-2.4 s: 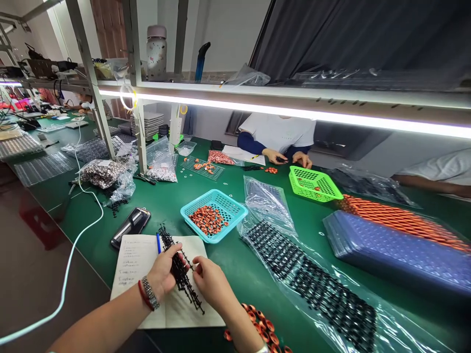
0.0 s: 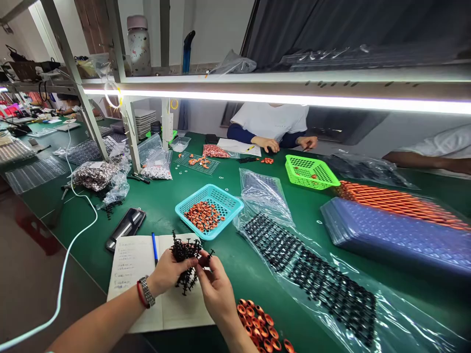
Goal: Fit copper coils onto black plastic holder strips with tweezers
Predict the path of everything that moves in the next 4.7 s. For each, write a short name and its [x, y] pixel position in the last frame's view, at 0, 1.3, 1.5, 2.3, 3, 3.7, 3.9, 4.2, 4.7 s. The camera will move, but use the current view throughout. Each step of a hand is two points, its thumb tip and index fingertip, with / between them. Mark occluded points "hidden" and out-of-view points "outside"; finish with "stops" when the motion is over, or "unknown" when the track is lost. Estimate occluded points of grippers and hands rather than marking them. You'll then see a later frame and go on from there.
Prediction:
right hand: [197, 262]/[194, 254] [192, 265]/[187, 262] [193, 264]/[188, 263] [192, 265]/[188, 263] [193, 265]/[188, 262] stops

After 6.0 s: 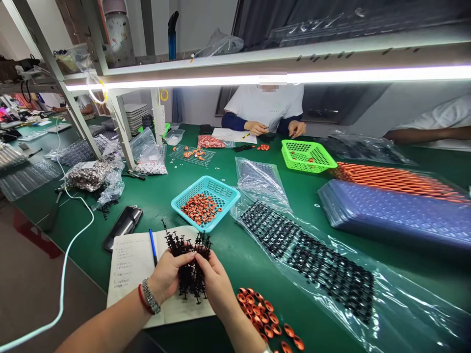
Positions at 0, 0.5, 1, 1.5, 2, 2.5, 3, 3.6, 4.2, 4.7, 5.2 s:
bundle of black plastic strips: [190, 263] [189, 263] [191, 263] [192, 263] [192, 262] [192, 263] [196, 266] [198, 265] stops
left hand: [198, 254]/[194, 246] [198, 253]/[193, 245] [198, 249]/[195, 245] [197, 249]/[197, 247] [196, 249]/[195, 242] [198, 251]/[195, 243] [196, 252]/[192, 242] [201, 260]/[195, 254] [209, 263]/[204, 255] [211, 270]/[208, 250] [198, 253]/[201, 246]
right hand: [196, 253]/[192, 246] [195, 252]/[190, 247] [196, 251]/[191, 246] [189, 256]/[189, 247] [193, 253]/[193, 243] [191, 256]/[191, 246] [200, 250]/[201, 249] [196, 252]/[197, 251] [194, 252]/[196, 249] [193, 254]/[193, 250] [200, 248]/[203, 247]

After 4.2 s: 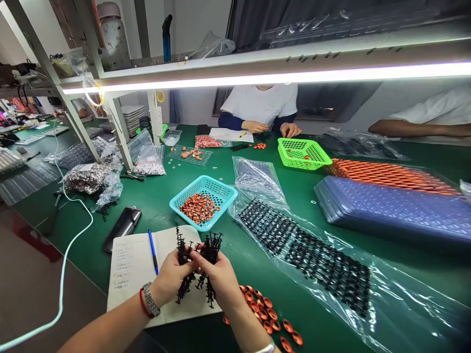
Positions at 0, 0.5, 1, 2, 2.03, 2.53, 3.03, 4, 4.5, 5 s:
bundle of black plastic strips: [198, 265] [200, 266] [199, 266] [205, 267] [205, 267] [204, 261] [196, 264] [161, 211] [151, 196] [157, 199]
black smartphone: [122, 228] [122, 228] [122, 228] [122, 228] [122, 228] [122, 228] [122, 228] [119, 233] [127, 232] [125, 218]
open notebook: [160, 277] [160, 277] [160, 277] [160, 277] [160, 277] [160, 277] [160, 277] [160, 277] [160, 277] [170, 282]
left hand: [207, 261]/[202, 255] [209, 268]/[206, 249] [197, 253]/[200, 246] [207, 262]/[204, 264] [207, 262]/[204, 264] [198, 258]/[203, 252] [196, 278]/[206, 254] [129, 245]/[129, 228] [134, 238]/[124, 218] [129, 226]/[111, 201]
right hand: [192, 251]/[195, 248] [191, 253]/[192, 249] [198, 247]/[201, 246] [194, 250]/[195, 247] [194, 250]/[195, 248] [192, 248]/[193, 248] [177, 269]/[187, 242] unknown

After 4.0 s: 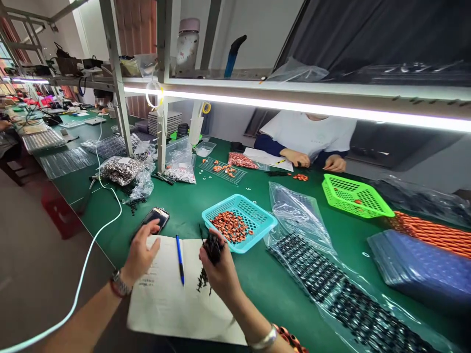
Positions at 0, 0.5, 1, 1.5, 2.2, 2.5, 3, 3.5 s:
bundle of black plastic strips: [191, 215] [181, 197] [188, 201] stops
black smartphone: [151, 226] [153, 226] [162, 213] [174, 276] [243, 300] [247, 305] [250, 304] [252, 309]
left hand: [159, 240]/[160, 223] [159, 234]/[152, 211] [164, 221]/[152, 193] [185, 269]/[172, 231] [220, 278]/[227, 268] [225, 285]/[236, 279] [226, 284]/[243, 284] [238, 302]/[251, 294]

